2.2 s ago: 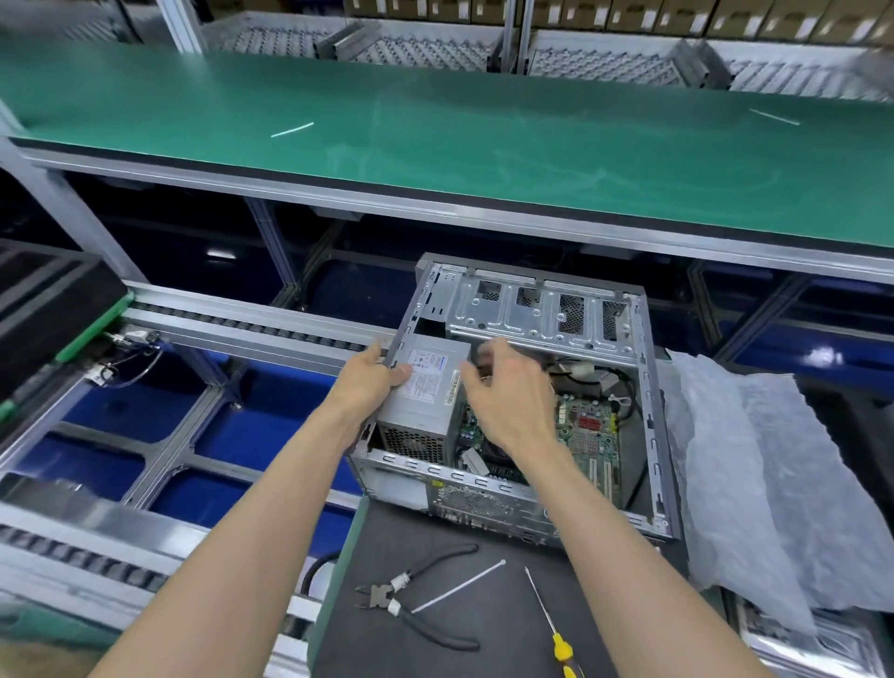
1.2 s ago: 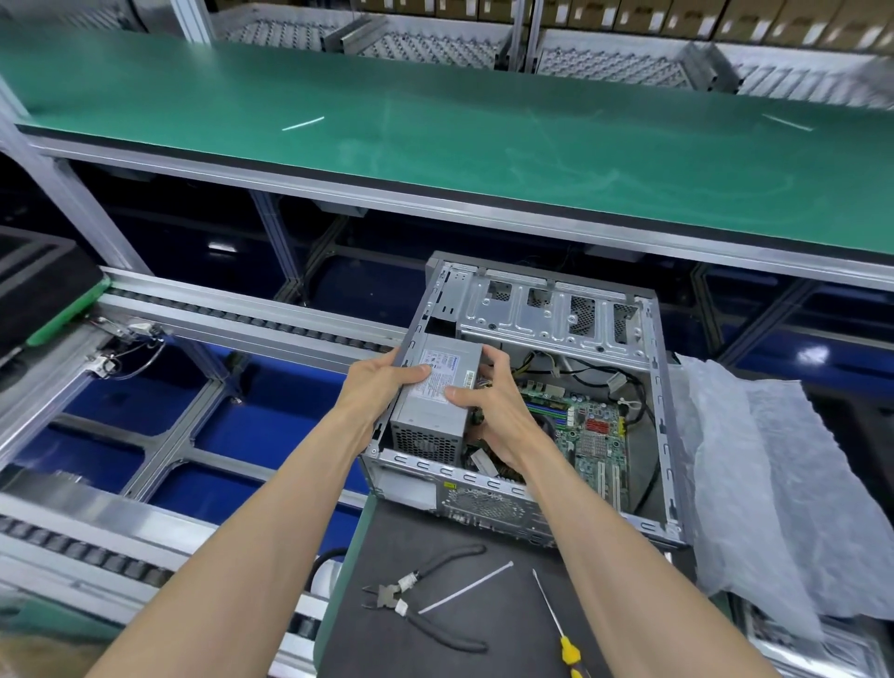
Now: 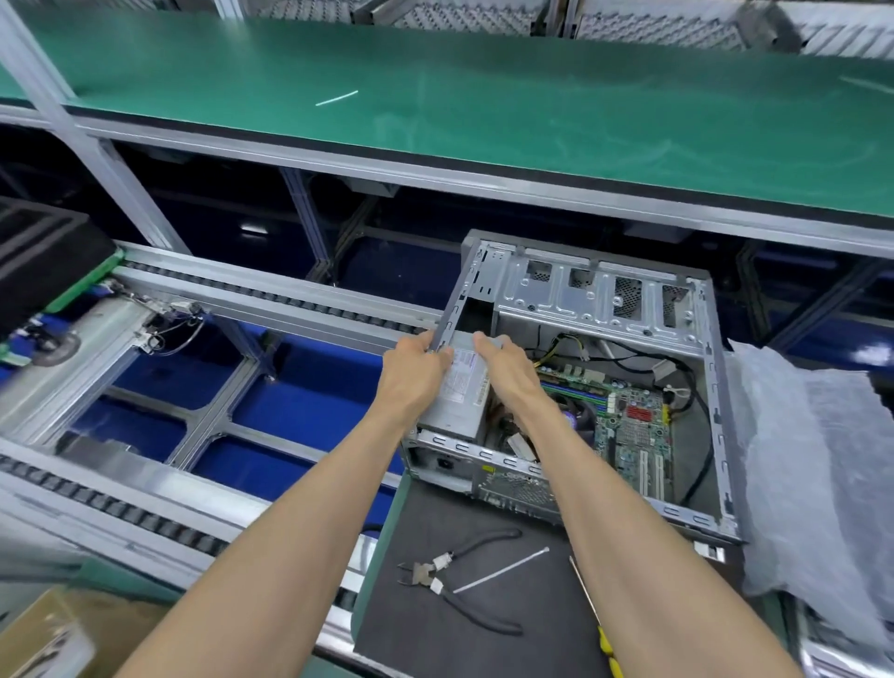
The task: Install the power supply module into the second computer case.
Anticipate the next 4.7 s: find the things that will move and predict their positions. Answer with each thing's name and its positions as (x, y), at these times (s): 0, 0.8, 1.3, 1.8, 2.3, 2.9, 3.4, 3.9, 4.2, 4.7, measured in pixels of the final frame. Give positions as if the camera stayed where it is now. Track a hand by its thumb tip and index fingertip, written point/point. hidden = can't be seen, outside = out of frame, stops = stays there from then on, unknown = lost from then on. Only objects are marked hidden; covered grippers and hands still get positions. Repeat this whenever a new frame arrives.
gray power supply module: (458, 391) (458, 396) (461, 396) (459, 394) (458, 401) (460, 403) (457, 410) (459, 405) (460, 409) (464, 412)
left hand: (446, 344)/(457, 335) (478, 367)/(461, 354) (476, 371)/(450, 326) (449, 452)/(419, 416) (460, 464)/(425, 409) (458, 474)/(428, 408) (462, 476)/(428, 414) (464, 484)/(434, 417) (448, 418)/(447, 354) (664, 422)/(659, 386)
right hand: (480, 329)/(481, 349) (476, 321)/(481, 339) (476, 321)/(482, 338) (468, 333)/(455, 353) (464, 336)/(452, 357) (455, 344)/(446, 367) (456, 343)/(448, 373) (454, 343)/(450, 382) (487, 359)/(487, 373) (670, 418)/(670, 402)

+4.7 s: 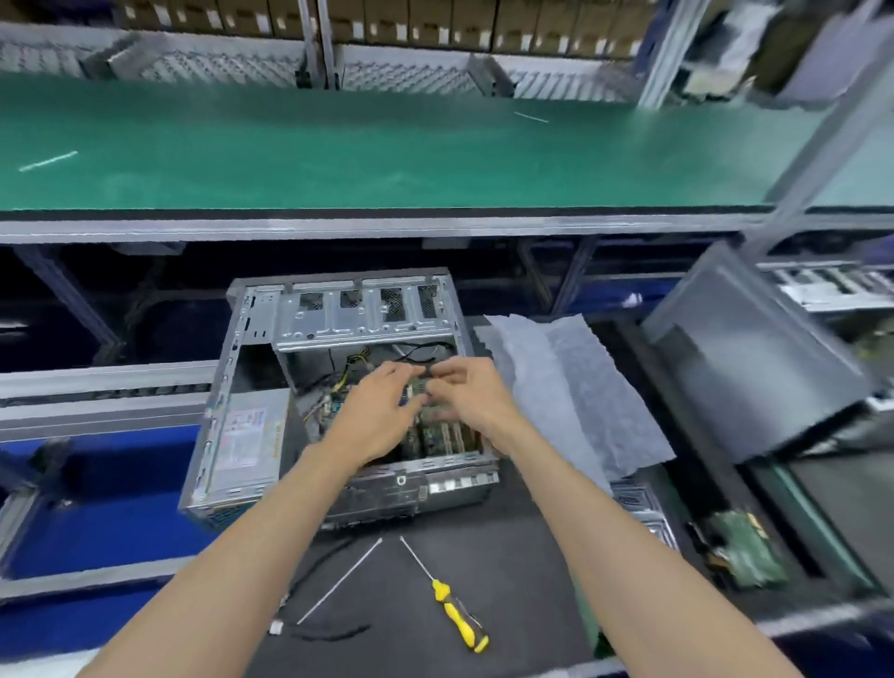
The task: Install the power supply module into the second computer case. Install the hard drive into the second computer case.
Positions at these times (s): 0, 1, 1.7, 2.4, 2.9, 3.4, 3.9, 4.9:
hard drive with green circuit board: (740, 548) (756, 537) (789, 473) (854, 364) (742, 402) (727, 402) (727, 394) (503, 309)
white bubble wrap: (573, 391) (561, 387) (551, 396) (657, 381) (693, 397) stops
black cooling fan with cables: hidden hidden hidden (577, 364) (573, 359) (552, 354) (553, 367) (259, 365)
left hand: (425, 392)/(421, 365) (623, 464)/(627, 458) (553, 424)/(513, 382) (698, 380)/(644, 362) (581, 419)/(573, 410) (556, 407)/(551, 402) (563, 379)/(564, 383) (394, 285)/(385, 313)
right hand: (430, 388)/(431, 375) (746, 533)/(769, 516) (760, 490)/(777, 477) (792, 379)/(835, 372) (700, 421)/(713, 414) (689, 423)/(700, 412) (692, 411)/(707, 405) (498, 298)/(516, 290)

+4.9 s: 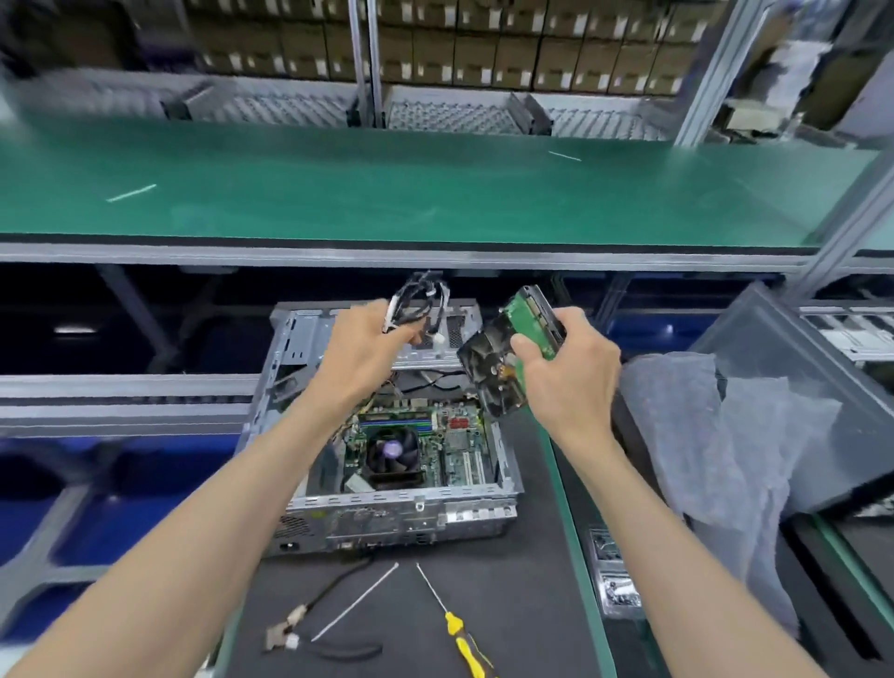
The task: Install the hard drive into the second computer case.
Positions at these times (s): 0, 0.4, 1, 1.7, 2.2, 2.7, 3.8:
hard drive with green circuit board: (511, 352) (484, 379) (481, 393) (437, 408) (448, 393) (444, 395) (433, 346)
black cooling fan with cables: (293, 386) (288, 418) (300, 399) (290, 405) stops
left hand: (420, 317)/(411, 343) (391, 419)/(380, 418) (403, 427)/(403, 407) (421, 386)/(422, 392) (433, 386)/(441, 381) (433, 387)/(444, 385) (423, 397)/(402, 382)
right hand: (517, 334)/(535, 328) (494, 354)/(513, 350) (506, 370)/(513, 380) (441, 429)/(451, 422) (455, 427)/(456, 418) (450, 428)/(450, 427) (435, 396)/(447, 373)

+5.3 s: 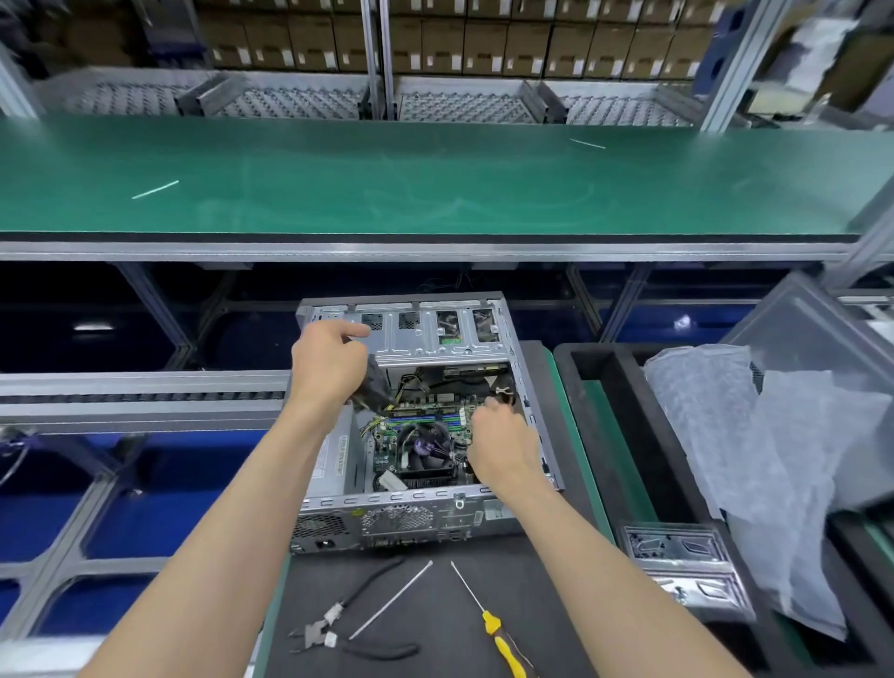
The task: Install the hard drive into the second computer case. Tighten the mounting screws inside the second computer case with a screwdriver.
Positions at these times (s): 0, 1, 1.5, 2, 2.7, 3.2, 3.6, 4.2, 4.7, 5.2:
black cooling fan with cables: (366, 386) (418, 415) (431, 457) (439, 469) hidden hidden hidden hidden hidden hidden
clear plastic screw box: (687, 570) (687, 570) (687, 570) (687, 570) (687, 570) (695, 571) (696, 570) (676, 571) (624, 567) (584, 583)
left hand: (339, 356)/(366, 328) (421, 393)/(419, 381) (441, 480)/(440, 464) (439, 470)/(446, 476) (555, 421)/(560, 409) (579, 448)/(581, 454) (571, 449)/(571, 462) (571, 447)/(567, 463) (573, 448)/(570, 466) (600, 472)/(599, 470)
right hand: (484, 438)/(479, 430) (460, 412)/(449, 415) (465, 454)/(453, 465) (468, 459)/(448, 462) (581, 415)/(574, 404) (634, 554)/(636, 550) (638, 553)/(642, 552) (616, 554)/(628, 560) (556, 554)/(569, 559) (551, 558)/(554, 563)

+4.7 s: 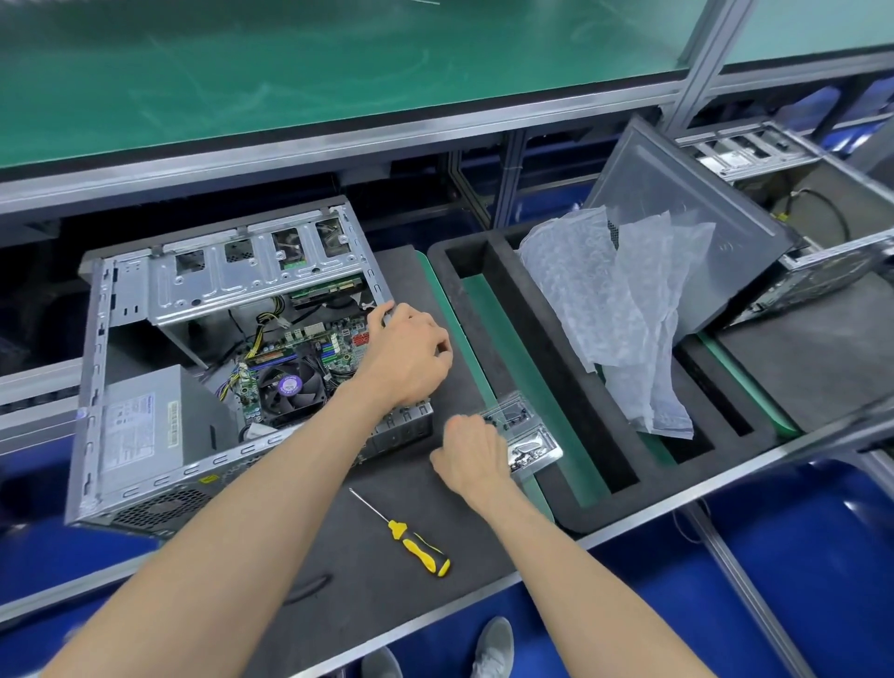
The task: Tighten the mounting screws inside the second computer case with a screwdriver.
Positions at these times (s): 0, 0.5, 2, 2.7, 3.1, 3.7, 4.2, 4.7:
clear plastic screw box: (514, 439) (479, 468) (486, 475) (492, 473) (496, 469) (480, 474) stops
left hand: (441, 345)/(443, 363) (464, 361)/(465, 359) (487, 469)/(492, 463) (497, 463)/(504, 465) (502, 473)/(511, 474) (478, 442)/(472, 453) (428, 452)/(423, 462) (441, 464)/(452, 478)
right hand: (449, 448)/(457, 450) (442, 454)/(446, 458) (511, 463)/(506, 469) (523, 453)/(512, 460) (527, 443)/(516, 444) (513, 451)/(513, 451) (494, 457)/(485, 462) (480, 465)/(479, 471)

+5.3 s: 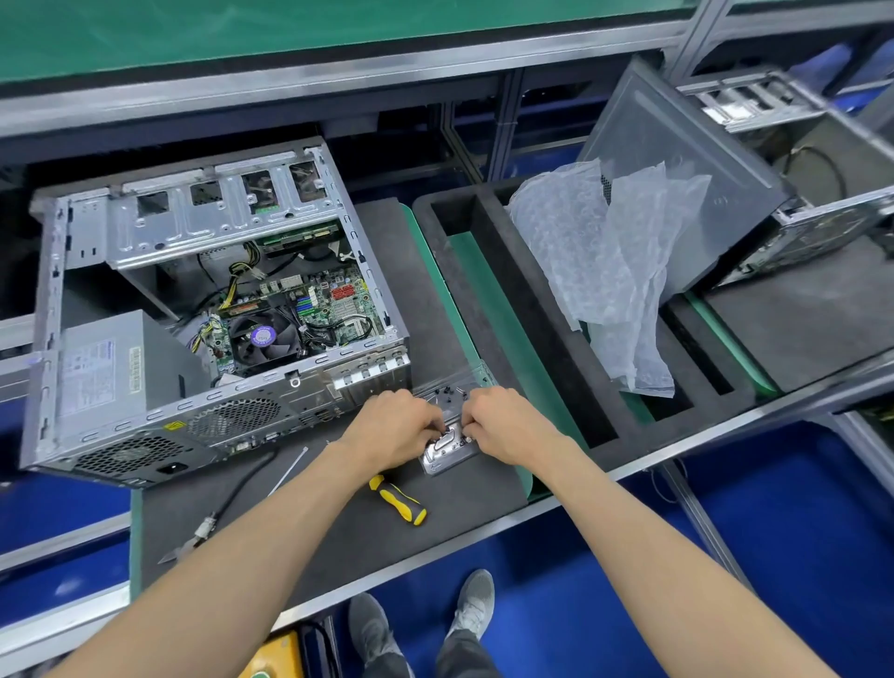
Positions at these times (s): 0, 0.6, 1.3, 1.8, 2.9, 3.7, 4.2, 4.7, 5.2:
yellow-handled screwdriver: (377, 482) (377, 482) (377, 482) (377, 482) (381, 497) (277, 269) (306, 237) (277, 151) (229, 172)
handful of small screws: hidden hidden (437, 400) (428, 414) (296, 459) (228, 337) hidden hidden hidden
left hand: (438, 424)/(444, 421) (430, 423)/(440, 423) (424, 403)/(419, 403) (427, 373)/(465, 390) (296, 409)/(341, 403) (230, 321)/(241, 271) (286, 279)/(278, 227) (259, 180)/(270, 176) (184, 179)/(216, 188)
right hand: (467, 420)/(465, 424) (477, 404)/(477, 413) (477, 400)/(464, 404) (448, 386)/(444, 389) (358, 480)/(372, 445) (253, 276)/(270, 297) (287, 256)/(279, 262) (259, 168)/(255, 181) (224, 190)/(202, 178)

